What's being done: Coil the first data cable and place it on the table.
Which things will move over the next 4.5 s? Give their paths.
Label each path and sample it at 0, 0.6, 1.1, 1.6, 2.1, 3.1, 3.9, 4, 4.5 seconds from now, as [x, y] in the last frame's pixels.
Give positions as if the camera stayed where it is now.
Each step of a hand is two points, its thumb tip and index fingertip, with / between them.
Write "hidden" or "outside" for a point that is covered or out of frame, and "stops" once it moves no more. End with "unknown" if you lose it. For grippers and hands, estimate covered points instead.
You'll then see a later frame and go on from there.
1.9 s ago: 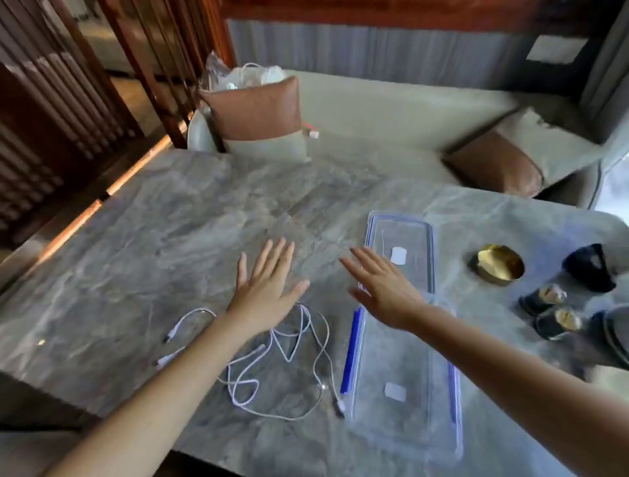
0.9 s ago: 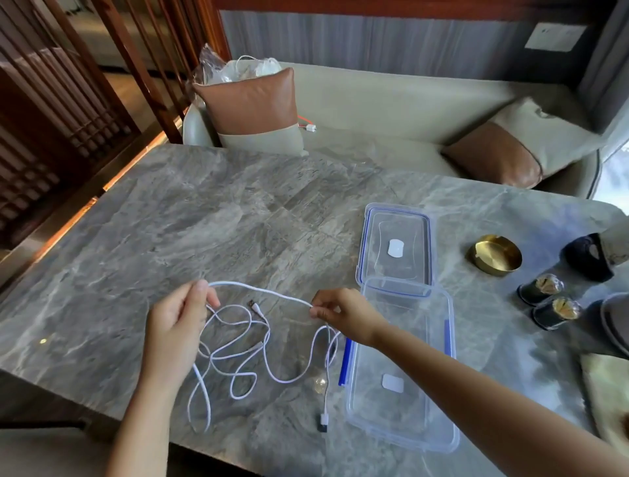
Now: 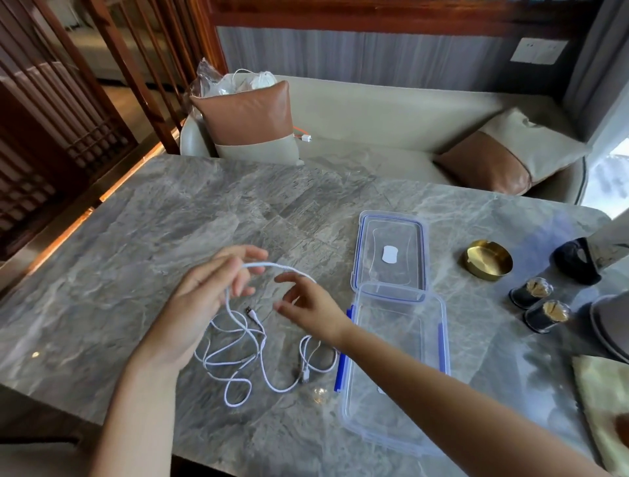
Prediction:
white USB data cable: [251, 266] [279, 330] [301, 290] [295, 314] [336, 311] [332, 304] [326, 302] [328, 296] [340, 292]
left hand: [244, 259]/[246, 298] [288, 312]/[288, 298] [307, 290]/[316, 299] [292, 282]/[308, 282] [327, 321]/[336, 291] [328, 297]/[341, 304] [317, 286]/[328, 286] [316, 280]/[327, 279] [328, 284]/[338, 289]
right hand: [276, 303]/[275, 282] [317, 268]/[300, 274] [325, 290]/[330, 276] [353, 277]/[349, 294] [356, 285]/[365, 286] [338, 306]/[331, 286] [364, 273]/[364, 305] [339, 294]/[326, 335] [337, 307]/[327, 307]

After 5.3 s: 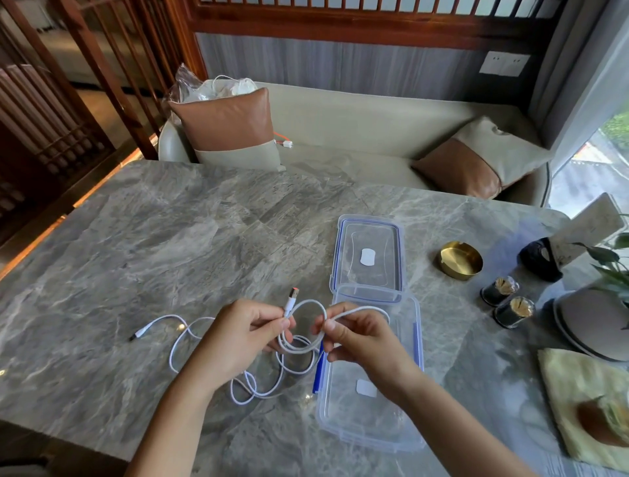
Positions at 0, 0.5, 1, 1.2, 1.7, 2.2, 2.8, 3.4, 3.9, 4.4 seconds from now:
white USB data cable: [307, 329] [320, 331] [338, 333] [335, 339] [344, 330] [347, 341] [352, 352] [349, 314] [334, 283] [319, 294]
left hand: [287, 319]/[298, 331] [307, 315]/[309, 323] [322, 325]/[323, 338] [320, 327]/[321, 343] [329, 325]/[327, 330] [332, 336]/[343, 339] [347, 320]/[350, 321] [334, 316]/[343, 317] [324, 287]/[332, 293] [311, 294]/[317, 302]
right hand: [321, 325]/[315, 326] [331, 331]/[327, 335] [351, 336]/[351, 342] [352, 349]/[348, 350] [359, 332]/[355, 343] [361, 337]/[360, 343] [364, 346]/[365, 348] [363, 310]/[363, 317] [340, 316]/[335, 339] [333, 310]/[328, 305]

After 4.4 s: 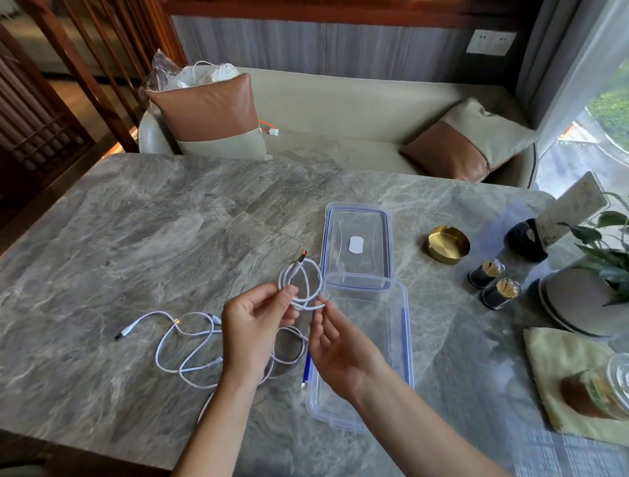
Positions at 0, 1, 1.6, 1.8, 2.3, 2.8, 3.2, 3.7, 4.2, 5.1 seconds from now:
white USB data cable: [302, 285] [297, 307] [301, 312] [299, 315] [304, 336] [313, 302] [311, 304] [305, 294] [290, 270] [333, 310]
left hand: [293, 286]/[299, 293] [281, 308]/[290, 304] [287, 299]/[302, 309] [287, 300]/[301, 310] [318, 297]/[338, 292] [295, 317]/[306, 309] [295, 312]/[309, 311] [286, 290]/[297, 293] [277, 274]/[286, 278] [315, 309]/[326, 314]
right hand: [317, 300]/[312, 296] [311, 312]/[310, 315] [316, 309]/[309, 314] [311, 313]/[308, 323] [317, 331]/[308, 334] [327, 298]/[318, 299] [326, 300]/[315, 299] [317, 293]/[312, 281] [305, 318]/[282, 356] [348, 300]/[333, 304]

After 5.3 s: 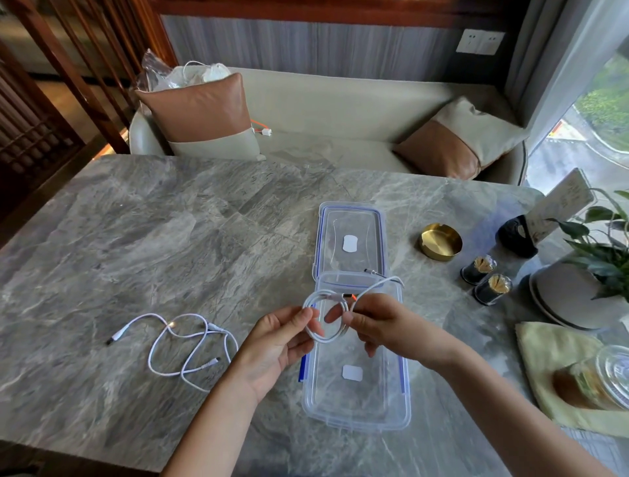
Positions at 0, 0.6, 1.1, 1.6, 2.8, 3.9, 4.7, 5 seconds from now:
white USB data cable: [326, 315] [329, 361] [354, 318] [351, 278] [339, 300] [337, 307] stops
left hand: [311, 313]/[321, 316] [347, 287]/[368, 270] [333, 287]/[344, 284] [328, 293]/[348, 303] [320, 303]/[337, 301] [333, 303]/[342, 318] [329, 310]/[338, 323] [325, 313]/[334, 322]
right hand: [337, 314]/[326, 328] [345, 341]/[346, 358] [373, 305]/[371, 322] [375, 276]/[367, 289] [354, 293]/[352, 309] [339, 279]/[334, 272] [348, 286]/[342, 293] [348, 280]/[342, 287]

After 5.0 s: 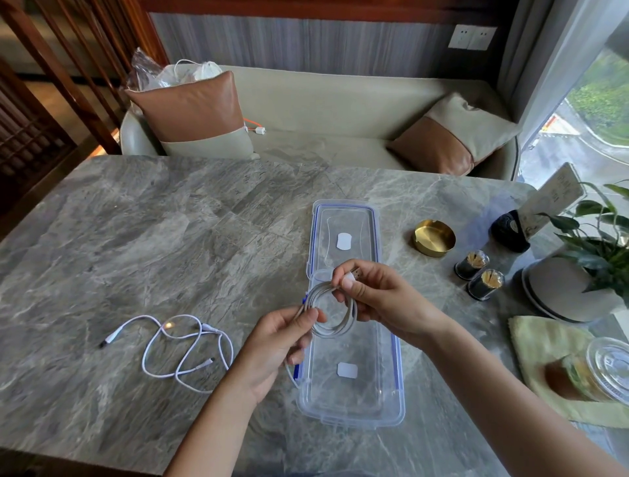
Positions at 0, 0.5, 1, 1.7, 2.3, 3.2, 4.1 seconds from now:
white USB data cable: [329, 309] [319, 292] [296, 250] [316, 280] [327, 294] [323, 306] [343, 278]
left hand: [317, 311]/[326, 320] [302, 292]/[321, 303] [279, 256]/[303, 264] [301, 283]/[316, 291] [316, 298]/[321, 306] [321, 260]/[316, 269] [334, 264]/[333, 246]
right hand: [338, 278]/[332, 285] [329, 275]/[328, 265] [299, 309]/[270, 344] [339, 274]/[334, 294] [340, 287]/[347, 303] [330, 294]/[338, 311] [360, 271]/[356, 291]

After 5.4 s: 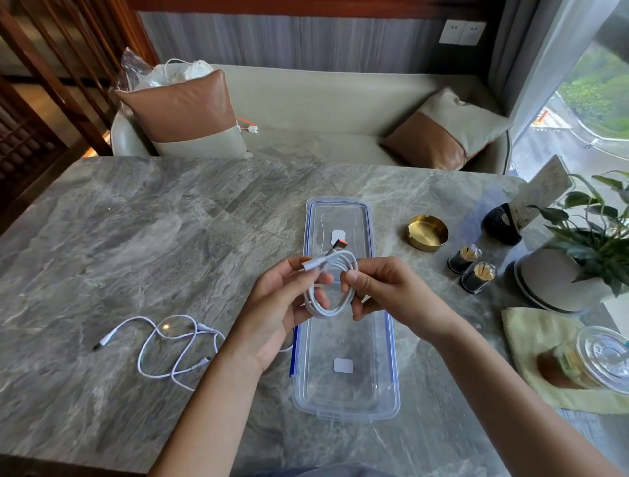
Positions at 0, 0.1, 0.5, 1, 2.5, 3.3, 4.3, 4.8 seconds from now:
white USB data cable: [330, 283] [331, 284] [329, 281] [328, 271] [346, 293] [342, 299] [275, 301] [242, 291]
left hand: [326, 276]/[326, 265] [314, 272]/[331, 271] [314, 278]/[328, 274] [309, 269]/[327, 271] [334, 288]/[347, 286] [326, 300]/[336, 309] [261, 297]/[269, 303] [233, 284]/[243, 284]
right hand: [344, 273]/[343, 293] [346, 273]/[343, 293] [347, 265]/[338, 286] [381, 262]/[373, 241] [348, 289]/[341, 278] [405, 233]/[396, 227] [306, 273]/[289, 268] [248, 269]/[243, 257]

